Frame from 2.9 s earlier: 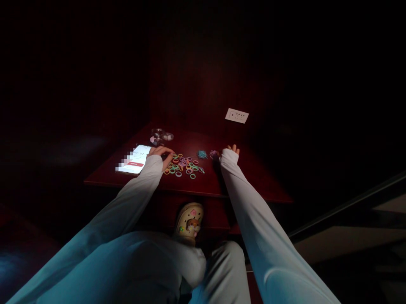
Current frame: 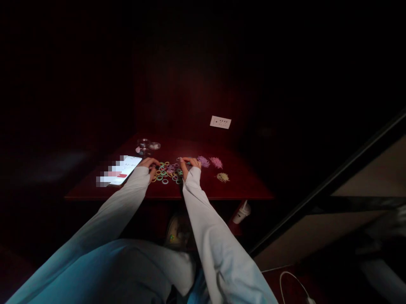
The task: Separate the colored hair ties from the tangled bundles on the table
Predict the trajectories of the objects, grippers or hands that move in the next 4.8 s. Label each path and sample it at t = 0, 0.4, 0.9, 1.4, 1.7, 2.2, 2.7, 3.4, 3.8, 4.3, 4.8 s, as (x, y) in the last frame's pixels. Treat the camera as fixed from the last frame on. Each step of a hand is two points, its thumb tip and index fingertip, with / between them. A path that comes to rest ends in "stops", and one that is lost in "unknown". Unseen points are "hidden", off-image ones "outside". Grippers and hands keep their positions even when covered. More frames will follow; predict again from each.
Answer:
yellow hair tie: (180, 160) (223, 174) (225, 175) hidden hidden hidden hidden hidden hidden hidden hidden
left hand: (155, 169)/(160, 166) (156, 169)/(161, 166) (153, 168)/(160, 166) (151, 165)/(155, 161) (147, 162)/(151, 159) (148, 161)/(150, 160) (148, 163)/(151, 161) (143, 160)/(144, 158) stops
right hand: (183, 159)/(180, 160) (224, 168)/(222, 174) (229, 173)/(228, 174) (168, 172)/(164, 170) (158, 172)/(154, 170) (157, 172)/(157, 170) (158, 170)/(159, 170) (151, 170)/(150, 169) (152, 176)/(145, 168) (154, 175)/(149, 170) (149, 175)/(150, 171)

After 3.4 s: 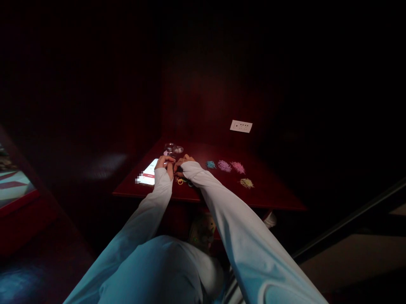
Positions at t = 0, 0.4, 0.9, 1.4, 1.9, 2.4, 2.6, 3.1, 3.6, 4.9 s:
pile of mixed-color hair ties: (183, 181) (183, 181) (183, 181) (183, 181) (183, 181) (183, 181) (183, 181) (199, 178) stops
yellow hair tie: hidden hidden hidden hidden hidden (197, 161) (244, 174) (248, 182) hidden hidden
left hand: (170, 164)/(171, 162) (169, 164)/(171, 162) (169, 164)/(171, 162) (170, 164)/(170, 163) (171, 163)/(171, 163) (176, 166)/(179, 165) (186, 170)/(188, 168) (194, 172)/(193, 168) (195, 171)/(194, 168) (196, 176)/(194, 175)
right hand: (176, 173)/(175, 172) (177, 179)/(171, 171) (179, 178)/(174, 173) (174, 178)/(174, 174) (177, 174)/(177, 174) (198, 161)/(200, 164) (238, 172)/(241, 175) (250, 181)/(249, 182) (239, 175)/(237, 173) (203, 170)/(200, 172)

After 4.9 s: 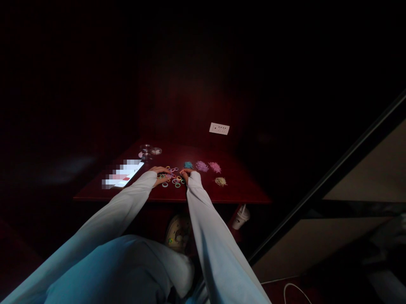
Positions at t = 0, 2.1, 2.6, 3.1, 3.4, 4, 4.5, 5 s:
left hand: (171, 176)/(171, 175) (158, 167)/(162, 167) (161, 165)/(164, 167) (157, 166)/(165, 165) (163, 176)/(170, 171) (169, 174)/(171, 172) (173, 181)/(176, 175) (170, 179)/(174, 171)

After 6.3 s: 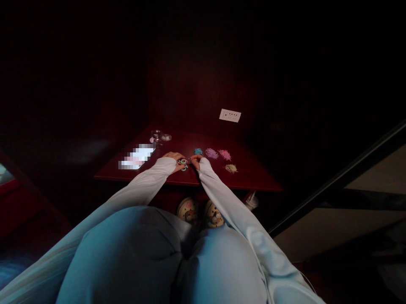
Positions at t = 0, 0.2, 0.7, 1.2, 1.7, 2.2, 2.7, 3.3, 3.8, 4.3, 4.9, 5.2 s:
green hair tie: hidden hidden hidden hidden hidden (213, 158) (214, 164) stops
left hand: (182, 165)/(184, 160) (182, 164)/(184, 158) (184, 166)/(185, 162) (185, 165)/(185, 160) (187, 166)/(186, 164) (188, 167)/(187, 163) (186, 159)/(186, 159) (186, 162)/(188, 162) (187, 164)/(187, 166) (189, 167)/(189, 168) (176, 149)/(180, 150) (175, 148)/(177, 153)
right hand: (189, 159)/(188, 160) (183, 160)/(185, 161) (183, 160)/(184, 161) (178, 162)/(180, 164) (180, 163)/(184, 166) (216, 155)/(214, 157) (213, 164)/(215, 165) (186, 170)/(184, 168) (185, 171)/(188, 171) (191, 162)/(193, 165) (209, 163)/(210, 159) (188, 164)/(189, 163)

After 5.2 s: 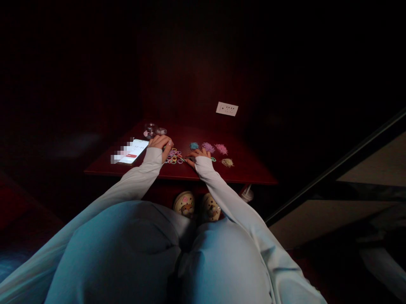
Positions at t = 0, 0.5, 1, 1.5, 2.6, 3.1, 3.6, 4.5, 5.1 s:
left hand: (170, 141)/(172, 147) (172, 143)/(174, 150) (178, 155)/(181, 153) (177, 156)/(180, 158) (177, 154)/(179, 154) (169, 144)/(175, 143) (162, 141)/(164, 144) (159, 131)/(178, 145) (160, 132)/(171, 144)
right hand: (184, 158)/(185, 157) (183, 158)/(184, 162) (180, 157)/(183, 159) (185, 152)/(185, 155) (216, 157)/(217, 160) (204, 157)/(203, 157) (175, 163)/(172, 161) (187, 148)/(187, 153) (211, 157)/(213, 158)

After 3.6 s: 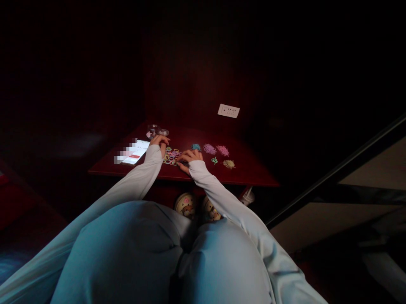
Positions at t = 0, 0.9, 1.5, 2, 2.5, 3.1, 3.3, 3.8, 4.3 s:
left hand: (164, 142)/(167, 145) (163, 132)/(181, 146) (164, 133)/(174, 145) (157, 129)/(169, 144) (159, 129)/(170, 143) (161, 129)/(171, 145) (161, 129)/(171, 144) (171, 138)/(174, 147) (174, 149)/(175, 149)
right hand: (177, 163)/(175, 162) (190, 149)/(189, 154) (213, 158)/(214, 159) (185, 159)/(184, 157) (168, 154)/(167, 153) (167, 157)/(170, 154) (169, 158)/(170, 155) (175, 150)/(176, 153) (182, 148)/(183, 152)

